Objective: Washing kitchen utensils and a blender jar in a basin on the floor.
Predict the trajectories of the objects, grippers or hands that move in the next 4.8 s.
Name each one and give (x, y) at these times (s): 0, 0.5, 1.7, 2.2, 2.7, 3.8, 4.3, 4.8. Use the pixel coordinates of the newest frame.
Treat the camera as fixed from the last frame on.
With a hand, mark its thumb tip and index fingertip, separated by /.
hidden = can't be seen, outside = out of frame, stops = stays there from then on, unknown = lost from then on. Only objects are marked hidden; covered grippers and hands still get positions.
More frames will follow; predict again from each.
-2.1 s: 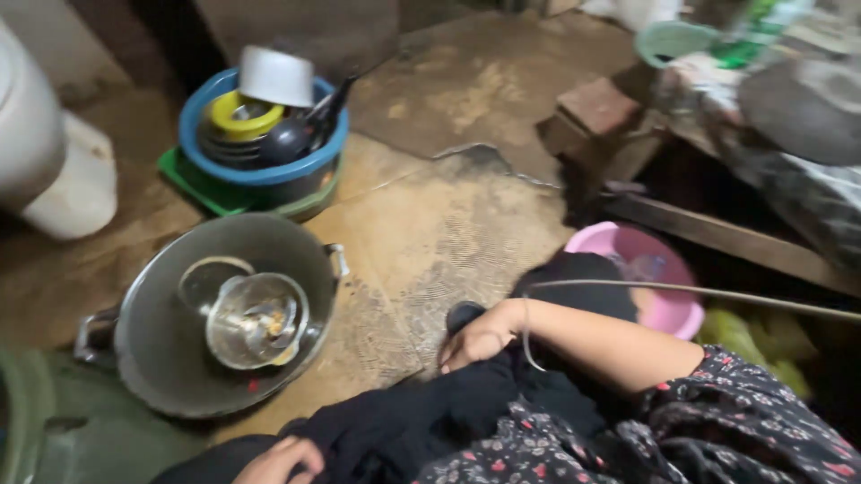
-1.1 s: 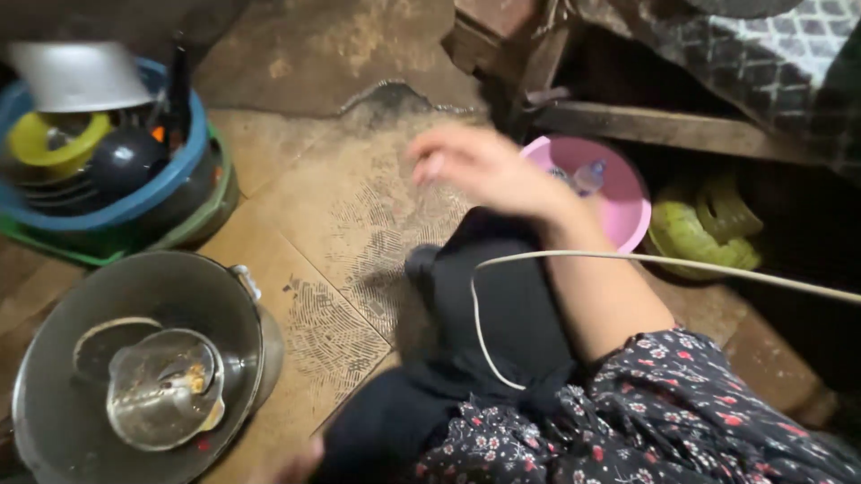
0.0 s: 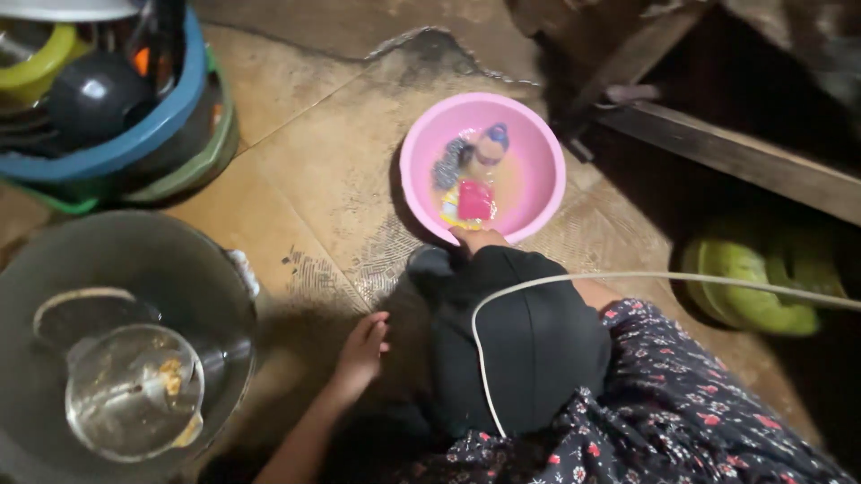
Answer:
pink plastic basin: (482, 168) (381, 188) (381, 194) (381, 194) (381, 194) (376, 200) (382, 129) (361, 114)
small clear plastic bottle: (488, 149) (488, 149) (504, 136) (491, 125) stops
steel wool scrubber: (449, 163) (449, 163) (354, 220) (369, 231) (301, 269) (311, 287) stops
dark pink sponge: (475, 200) (475, 200) (475, 200) (374, 173) (398, 198) (433, 120) stops
yellow sachet: (455, 211) (455, 211) (455, 211) (435, 208) (413, 205) (444, 154) stops
left hand: (382, 326)/(388, 318) (364, 278)/(362, 267) (381, 240)/(348, 224) (371, 245)/(364, 236) (327, 290)/(292, 279) (362, 270)/(368, 267) (340, 209)/(351, 195) (360, 215)/(363, 222)
right hand: (462, 250)/(457, 228) (415, 259)/(382, 249) (511, 134)/(530, 118) (403, 213)/(373, 177) (421, 211)/(411, 206) (406, 252)/(394, 250) (489, 126)/(485, 120) (483, 139)/(481, 129)

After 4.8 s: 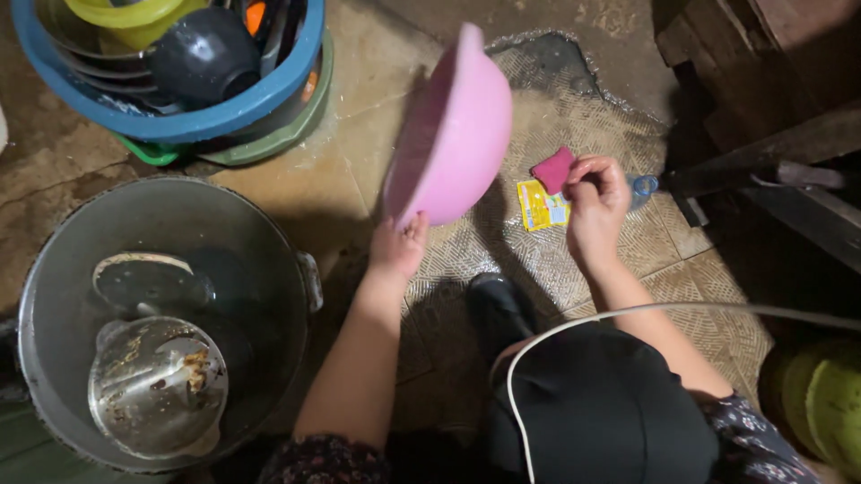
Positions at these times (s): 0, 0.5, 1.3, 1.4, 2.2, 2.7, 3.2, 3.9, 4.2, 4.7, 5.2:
pink plastic basin: (452, 130) (444, 213) (409, 232) stops
small clear plastic bottle: (638, 191) (638, 191) (638, 191) (638, 191) (620, 186) (554, 188) (558, 168) (575, 154) (567, 160) (571, 169) (582, 221)
steel wool scrubber: (348, 287) (348, 287) (355, 279) (363, 285) (406, 227) (403, 226) (404, 231) (373, 237) (377, 243) (384, 252) (384, 252)
blue bottle cap: (426, 226) (426, 226) (426, 226) (426, 226) (426, 226) (426, 226) (426, 226) (426, 226) (426, 226) (488, 240) (527, 249)
left hand: (412, 218)/(412, 223) (380, 279)/(381, 271) (365, 289)/(339, 265) (374, 301)/(358, 274) (412, 244)/(394, 216) (398, 245)/(387, 211) (404, 261)/(401, 223) (386, 255)/(384, 235) (386, 244)/(378, 225) (412, 253)/(413, 244) (533, 265)/(528, 241)
right hand: (573, 184)/(576, 176) (492, 221)/(476, 212) (507, 214)/(516, 189) (519, 209)/(547, 177) (600, 184)/(648, 173) (573, 159)/(560, 160) (567, 140)/(525, 163) (586, 123)/(546, 137) (584, 132)/(548, 149) (548, 187)/(602, 160) (563, 232)/(607, 208)

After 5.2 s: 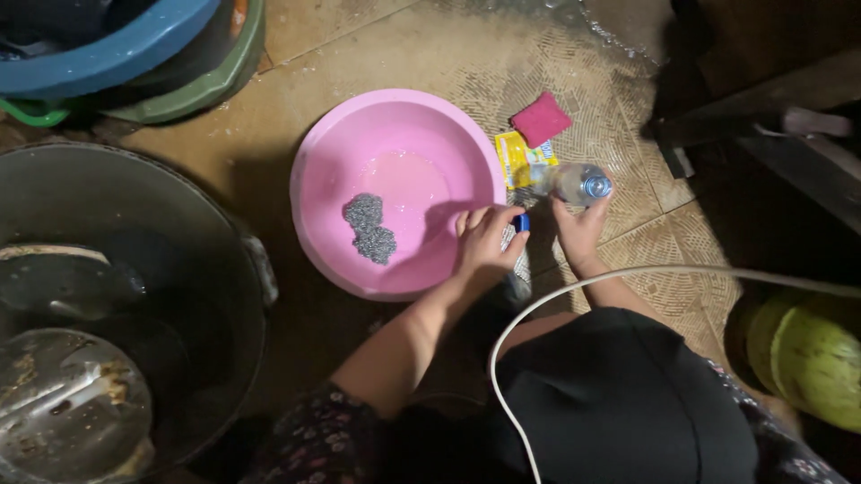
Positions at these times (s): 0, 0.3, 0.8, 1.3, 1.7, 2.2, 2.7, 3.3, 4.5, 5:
small clear plastic bottle: (576, 184) (580, 188) (576, 192) (545, 221) stops
steel wool scrubber: (369, 227) (369, 227) (369, 227) (336, 214) (433, 224) hidden hidden hidden hidden hidden
blue bottle cap: (521, 223) (530, 235) (530, 259) (531, 279) stops
left hand: (524, 235)/(518, 209) (528, 245)/(529, 222) (485, 239)/(497, 209) (364, 235)/(342, 236) (423, 259)/(436, 240) (417, 305)/(410, 267) outside outside outside outside
right hand: (554, 195)/(601, 168) (559, 199)/(611, 179) (549, 209)/(607, 182) (515, 236)/(538, 203) (517, 218)/(536, 182) (503, 275)/(486, 236) outside outside outside (67, 265)/(98, 223)

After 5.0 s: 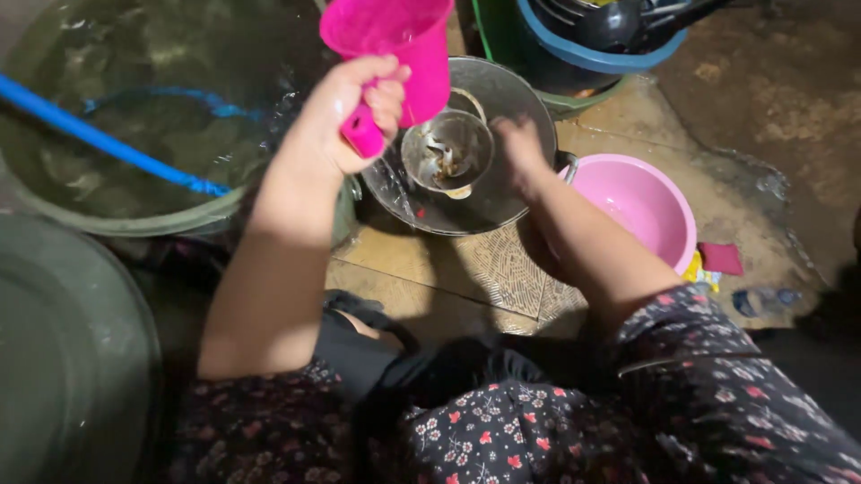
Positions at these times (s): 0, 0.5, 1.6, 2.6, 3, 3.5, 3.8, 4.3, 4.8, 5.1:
magenta water dipper: (390, 54) (376, 62) (502, 92) (647, 112) (665, 69) (177, 49) (248, 72) (464, 80) (618, 137) (650, 133)
small dirty steel pot: (447, 151) (473, 128) (428, 126) stops
left hand: (391, 62)/(400, 77) (409, 86)/(406, 96) (494, 143)/(488, 149) (580, 187)/(576, 171) (573, 155)/(575, 141) (248, 126)/(204, 100) (273, 100)/(275, 111) (424, 38)/(411, 56) (581, 203)/(574, 193) (580, 208)/(576, 194)
right hand: (506, 129)/(514, 128) (508, 126)/(513, 91) (567, 131)/(566, 123) (601, 181)/(589, 188) (612, 206)/(634, 169) (579, 202)/(619, 162) (585, 204)/(615, 174) (681, 162)/(682, 152) (662, 186)/(655, 178) (646, 202)/(636, 204)

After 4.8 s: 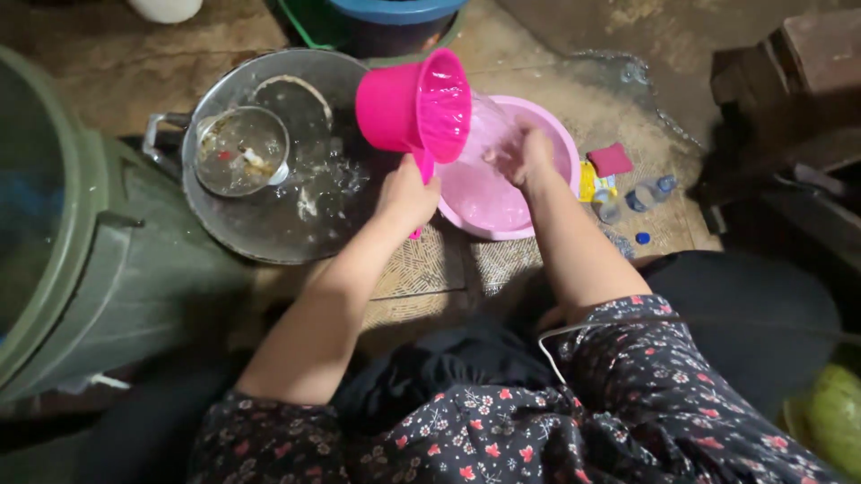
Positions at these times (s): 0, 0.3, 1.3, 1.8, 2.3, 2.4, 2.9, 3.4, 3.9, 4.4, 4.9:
pink plastic basin: (504, 168) (504, 168) (500, 183) (502, 211) (516, 221) stops
magenta water dipper: (414, 108) (455, 89) (172, 35) hidden hidden hidden hidden hidden hidden (145, 216) (145, 216)
green dish soap pouch: hidden hidden hidden hidden hidden hidden outside (853, 63) (648, 124) (445, 234) (431, 257)
left hand: (439, 174)/(430, 165) (447, 174)/(440, 160) (281, 105)/(241, 83) unknown
right hand: (521, 118)/(514, 111) (517, 137)/(510, 142) (456, 244)/(464, 244) (458, 277)/(469, 277) (530, 185)/(531, 171) (603, 123)/(650, 72) outside unknown

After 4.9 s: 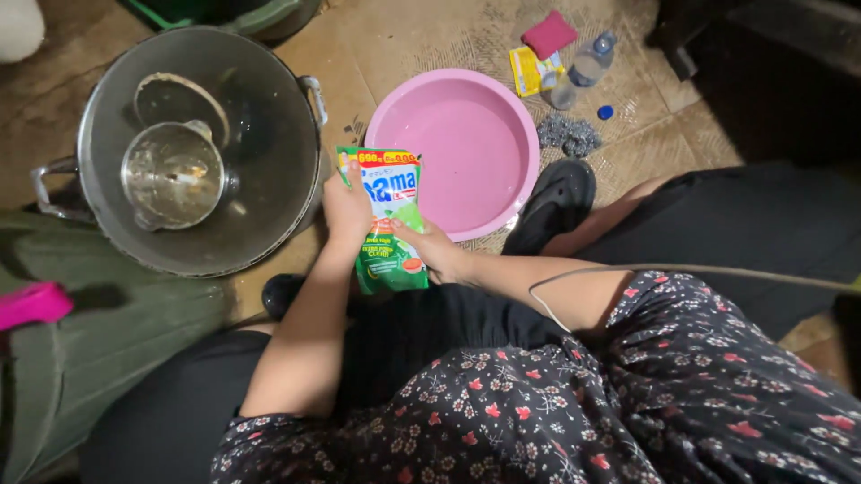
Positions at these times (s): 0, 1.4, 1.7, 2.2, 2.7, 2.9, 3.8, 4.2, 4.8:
green dish soap pouch: (383, 219) (388, 224) (386, 229) (373, 195) (396, 216) (466, 221) (692, 70) (703, 50) (659, 65)
left hand: (354, 162)/(362, 174) (355, 170)/(360, 180) (355, 173)/(359, 185) (331, 163)/(353, 175) (346, 174)/(364, 176) (423, 147)/(435, 156) (469, 110)/(443, 70) (450, 110)/(426, 78) (360, 151)/(338, 136)
right hand: (393, 223)/(380, 219) (395, 220)/(378, 219) (393, 220)/(376, 223) (394, 210)/(386, 196) (422, 183)/(466, 98) (475, 181)/(483, 145) (714, 61)/(706, 61) (723, 53)/(738, 43) (561, 45)/(558, 35)

